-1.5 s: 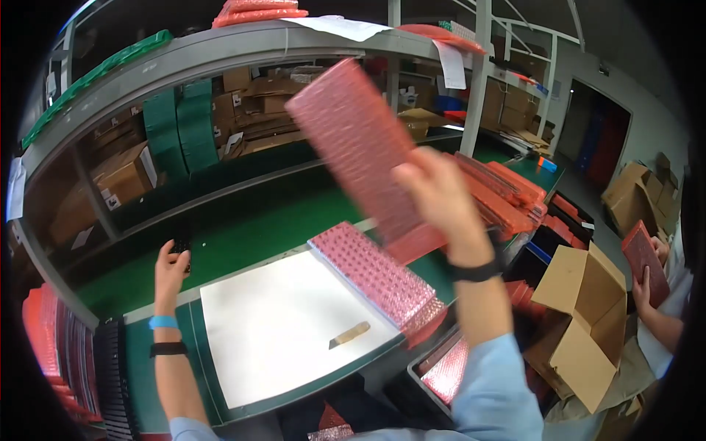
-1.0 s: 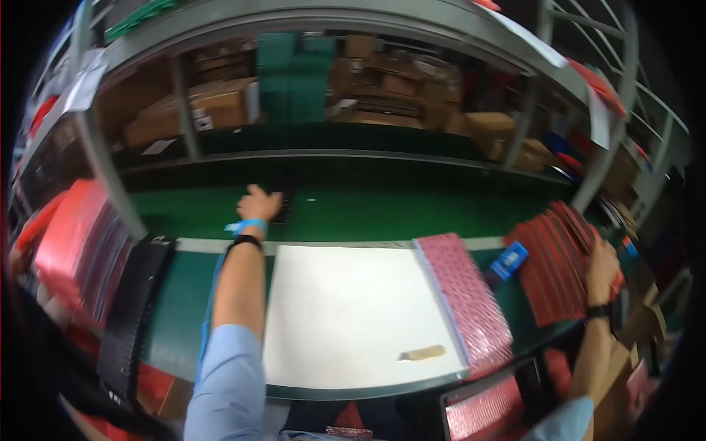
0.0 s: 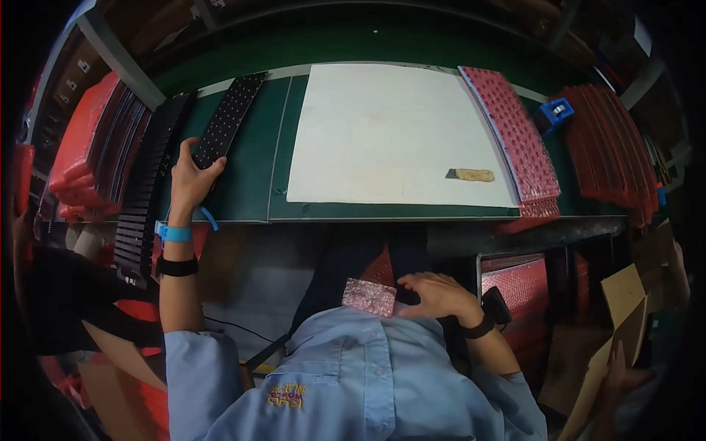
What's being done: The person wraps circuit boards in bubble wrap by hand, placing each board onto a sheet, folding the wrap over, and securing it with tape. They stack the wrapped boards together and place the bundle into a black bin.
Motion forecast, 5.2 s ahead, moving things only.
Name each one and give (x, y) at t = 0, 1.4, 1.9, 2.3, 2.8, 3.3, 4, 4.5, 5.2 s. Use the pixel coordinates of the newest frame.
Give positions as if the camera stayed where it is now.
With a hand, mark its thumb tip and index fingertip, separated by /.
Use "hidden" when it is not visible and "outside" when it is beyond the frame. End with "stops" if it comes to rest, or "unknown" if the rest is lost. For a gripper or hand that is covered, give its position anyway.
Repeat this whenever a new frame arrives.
black circuit board: (228, 119) (232, 134) (232, 134) (232, 134) (231, 138) (246, 125) (369, 85) (388, 113) (385, 114)
long pink bubble wrap strip: (371, 293) (555, 181) (348, 60) (366, 138) (399, 134) (396, 157) (411, 202) stops
left hand: (223, 157)/(197, 138) (370, 181)/(377, 180) (418, 261)/(440, 209) (384, 291)/(395, 285) (394, 284)/(405, 281) (395, 306)/(404, 305) (406, 308)/(416, 304) stops
right hand: (406, 300)/(404, 280) (619, 108)/(571, 26) unknown

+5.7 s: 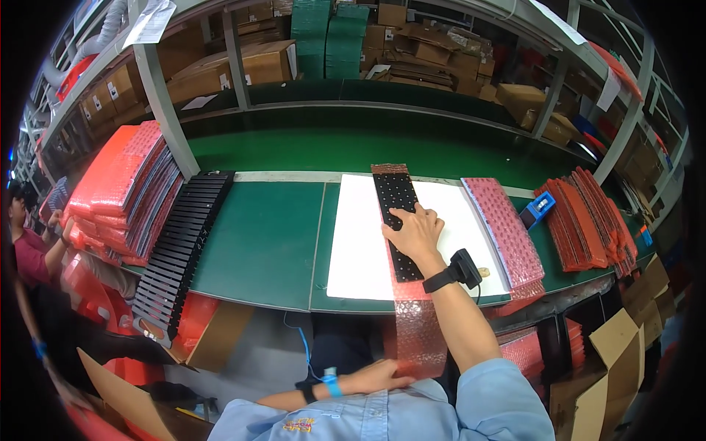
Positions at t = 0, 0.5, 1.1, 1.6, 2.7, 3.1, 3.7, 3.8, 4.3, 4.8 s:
black circuit board: (402, 223) (405, 224) (412, 223) (412, 229) (394, 211) (394, 219) (392, 227) (387, 229) (384, 227) (393, 232)
long pink bubble wrap strip: (415, 293) (415, 289) (422, 292) (421, 297) (393, 247) (396, 253) (394, 252) (390, 252) (389, 250) (398, 252)
left hand: (412, 381)/(413, 374) (417, 251)/(421, 228) (423, 260)/(430, 233) (423, 261)/(429, 235) (417, 311)/(433, 292) (416, 335)/(433, 322) (371, 185)/(371, 171) (369, 183)/(369, 167) (367, 183)/(364, 166) (378, 191)/(378, 172)
right hand: (384, 230)/(392, 212) (412, 219)/(393, 214) (405, 170)/(407, 175) (395, 187)/(399, 182) (394, 251)/(393, 248) (392, 280)/(387, 264) (415, 200)/(417, 195) (409, 200)/(409, 195) (408, 183)/(413, 188) (407, 181)/(412, 184)

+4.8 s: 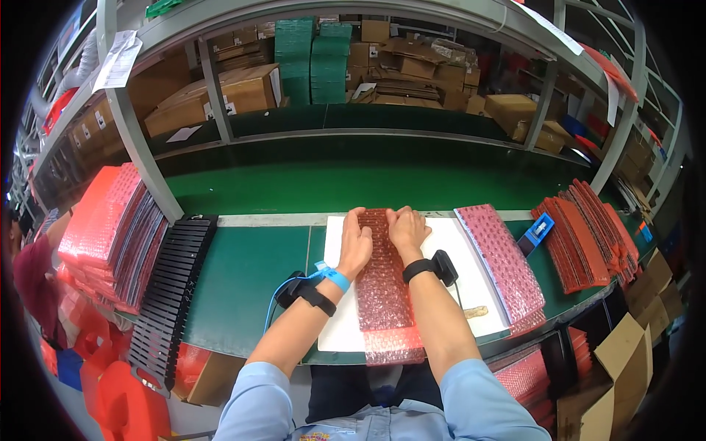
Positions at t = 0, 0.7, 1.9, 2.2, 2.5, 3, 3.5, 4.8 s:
black circuit board: (382, 269) (390, 267) (379, 238) stops
long pink bubble wrap strip: (387, 293) (395, 293) (399, 305) (408, 322) (376, 311) (401, 347) (406, 399) (406, 398)
left hand: (363, 229)/(361, 209) (375, 223)/(372, 205) (383, 289)/(391, 276) (353, 377)/(360, 361) (340, 382)/(346, 373) (384, 414)/(394, 401) (427, 411)/(432, 403) (452, 434)/(464, 430)
right hand: (393, 215)/(399, 217) (405, 206)/(412, 200) (391, 375)/(395, 355) (430, 382)/(433, 366) (392, 369)/(395, 352) (426, 371)/(420, 370) (449, 420)/(444, 398) (593, 432)/(582, 439)

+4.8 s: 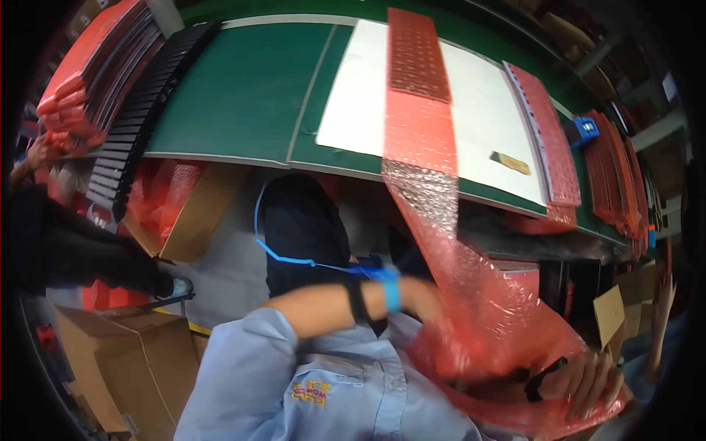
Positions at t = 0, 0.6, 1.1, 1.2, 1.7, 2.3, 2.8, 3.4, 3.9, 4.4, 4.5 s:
long pink bubble wrap strip: (441, 232) (416, 191) (405, 168) (398, 168) (397, 152) (419, 138) (418, 145) (465, 166) (465, 149) (448, 135) (450, 137)
left hand: (447, 330)/(459, 330) (373, 216)/(386, 188) (429, 223)/(412, 187) (425, 212)/(411, 184) (389, 210)/(388, 198) (390, 214)/(391, 212) (412, 237)/(415, 234) (406, 326)/(422, 279) (418, 286)/(425, 271) (408, 234)/(409, 230) (403, 231)/(403, 230)
right hand: (603, 393)/(597, 395) (391, 263)/(389, 250) (416, 240)/(420, 228) (419, 251)/(421, 238) (403, 261)/(406, 232) (418, 239)/(421, 217) (422, 255)/(422, 242) (438, 273)/(426, 265) (415, 243)/(409, 226) (443, 220)/(444, 196) (436, 223)/(437, 202)

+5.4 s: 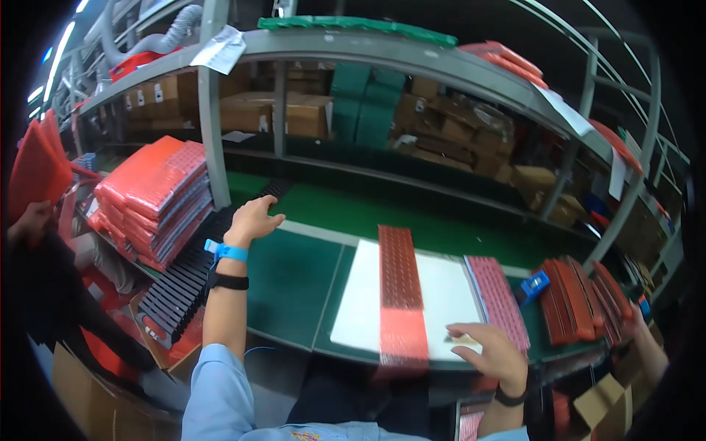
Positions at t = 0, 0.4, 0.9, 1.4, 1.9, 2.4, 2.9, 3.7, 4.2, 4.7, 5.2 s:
long pink bubble wrap strip: (403, 314) (403, 314) (403, 314) (403, 314) (403, 314) (403, 314) (402, 337) (402, 313) (399, 307) stops
black circuit board: (274, 192) (285, 193) (301, 189) (404, 221) (403, 265) (399, 270) (397, 265) (400, 234) (402, 287) (398, 286) (399, 271)
left hand: (279, 214)/(271, 195) (284, 198)/(262, 171) (303, 199)/(279, 188) (400, 256)/(373, 240) (395, 265)/(383, 263) (393, 288)/(384, 280) (411, 309)/(416, 284) (398, 336)/(416, 319) (388, 388)/(405, 377) (384, 390)/(401, 384) (397, 371)/(411, 365)
right hand: (453, 352)/(450, 331) (461, 355)/(477, 337) (462, 352)/(473, 338) (417, 238)/(420, 232) (418, 261)/(418, 259) (411, 268)/(414, 266) (407, 235)/(413, 225) (411, 191)/(407, 174) (397, 330)/(388, 311) (385, 336)/(379, 313) (389, 316)/(383, 297)

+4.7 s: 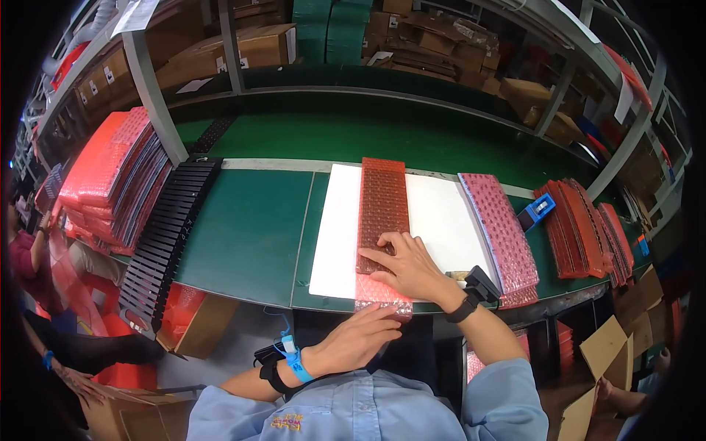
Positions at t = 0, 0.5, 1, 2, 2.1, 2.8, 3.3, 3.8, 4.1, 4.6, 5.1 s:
long pink bubble wrap strip: (384, 240) (385, 235) (390, 219) (390, 219) (390, 219) (390, 219) (390, 219) (383, 286) (383, 285) (376, 238) (375, 230)
black circuit board: (383, 215) (382, 196) (386, 204) (386, 204) (386, 204) hidden hidden hidden hidden hidden hidden
black circuit board: (212, 135) (212, 135) (212, 135) (254, 128) (258, 119) (357, 189) (369, 188) (385, 189) (400, 179) (387, 236) (373, 205)
left hand: (381, 342)/(398, 334) (392, 320)/(407, 312) (270, 270)/(271, 256) (265, 273)/(262, 257) (262, 273)/(259, 256) (273, 271)/(269, 257) (274, 267)/(271, 251) (383, 284)/(391, 254) (380, 287)/(390, 256) (384, 325)/(398, 298) (383, 324)/(396, 299)
right hand: (374, 278)/(364, 251) (377, 252)/(367, 229) (336, 198)/(326, 181) (254, 133)/(264, 121) (267, 133)/(275, 116) (371, 199)/(382, 179) (372, 189)/(386, 172) (380, 154)/(384, 149) (389, 147)/(388, 139) (393, 271)/(369, 252) (370, 269)/(368, 232)

